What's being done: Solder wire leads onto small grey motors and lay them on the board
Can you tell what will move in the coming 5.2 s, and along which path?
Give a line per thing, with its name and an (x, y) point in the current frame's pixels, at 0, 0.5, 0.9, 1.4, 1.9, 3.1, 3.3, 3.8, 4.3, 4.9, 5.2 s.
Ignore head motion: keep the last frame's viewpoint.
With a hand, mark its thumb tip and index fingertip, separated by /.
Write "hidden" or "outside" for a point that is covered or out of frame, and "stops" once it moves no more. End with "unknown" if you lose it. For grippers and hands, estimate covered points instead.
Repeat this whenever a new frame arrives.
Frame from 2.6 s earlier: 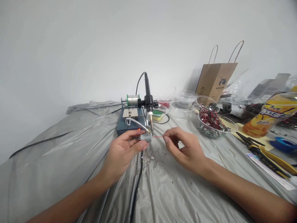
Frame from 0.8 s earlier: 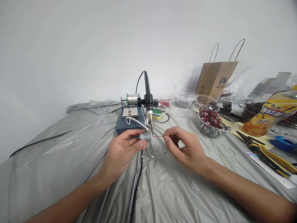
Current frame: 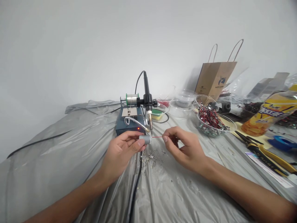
small grey motor: (145, 140) (148, 165) (149, 171) (147, 165) (147, 163) (149, 173) (146, 163) (134, 176) (103, 158) (122, 155) (130, 147)
red wire lead with metal contact: (158, 137) (172, 166) (170, 176) (169, 165) (168, 161) (173, 176) (168, 164) (156, 195) (113, 184) (139, 164) (149, 153)
black and red wire lead with connector: hidden hidden hidden hidden hidden (184, 145) (183, 143) (164, 117) (166, 114) (168, 119) (169, 122)
left hand: (144, 138)/(141, 135) (147, 155)/(148, 153) (148, 172)/(150, 159) (146, 166)/(149, 155) (145, 163)/(149, 154) (148, 173)/(150, 163) (148, 162)/(149, 157) (136, 170)/(143, 166) (95, 160)/(108, 153) (122, 153)/(127, 147) (134, 147)/(135, 140)
right hand: (165, 138)/(165, 140) (223, 105)/(218, 113) (222, 120)/(222, 123) (206, 128)/(208, 127) (207, 124)/(211, 125) (195, 137)/(188, 134) (190, 144)/(182, 144) (165, 113)/(164, 115) (170, 115)/(169, 115) stops

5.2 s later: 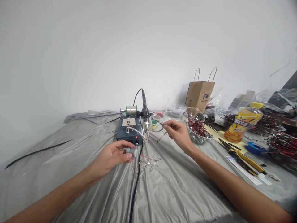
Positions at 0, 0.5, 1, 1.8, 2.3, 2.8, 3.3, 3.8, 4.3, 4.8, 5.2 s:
small grey motor: (130, 152) (141, 145) stops
red wire lead with metal contact: (147, 157) (153, 147) stops
black and red wire lead with connector: (163, 131) (158, 146) (156, 148) stops
left hand: (134, 153)/(134, 147) (144, 145)/(140, 140) (144, 147)/(141, 141) stops
right hand: (164, 125)/(164, 127) (157, 139)/(156, 140) (156, 142)/(155, 143) stops

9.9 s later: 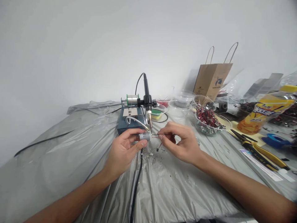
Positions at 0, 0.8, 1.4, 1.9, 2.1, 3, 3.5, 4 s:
small grey motor: (144, 136) (144, 137) (144, 138) (144, 145) (147, 155) outside outside hidden
red wire lead with metal contact: (155, 138) (155, 138) (155, 139) (157, 143) (174, 157) (215, 213) outside hidden
black and red wire lead with connector: (161, 143) (161, 144) (161, 144) (163, 141) (176, 165) outside outside outside
left hand: (146, 140)/(143, 132) (146, 140)/(144, 132) (146, 141)/(144, 133) (146, 148)/(144, 139) (149, 161)/(145, 147) outside/(178, 209) outside outside
right hand: (161, 136)/(158, 137) (161, 136)/(158, 138) (160, 137)/(158, 138) (168, 133)/(164, 132) (202, 151)/(192, 144) outside outside unknown

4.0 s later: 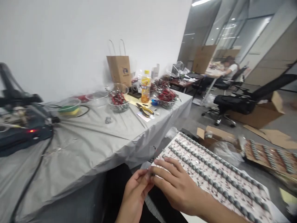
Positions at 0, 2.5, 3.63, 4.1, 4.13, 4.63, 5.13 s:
small grey motor: (108, 120) hidden (53, 164) (35, 162) (34, 162) (15, 161) outside
right hand: (161, 182)/(150, 181) outside (39, 173)/(29, 154) unknown

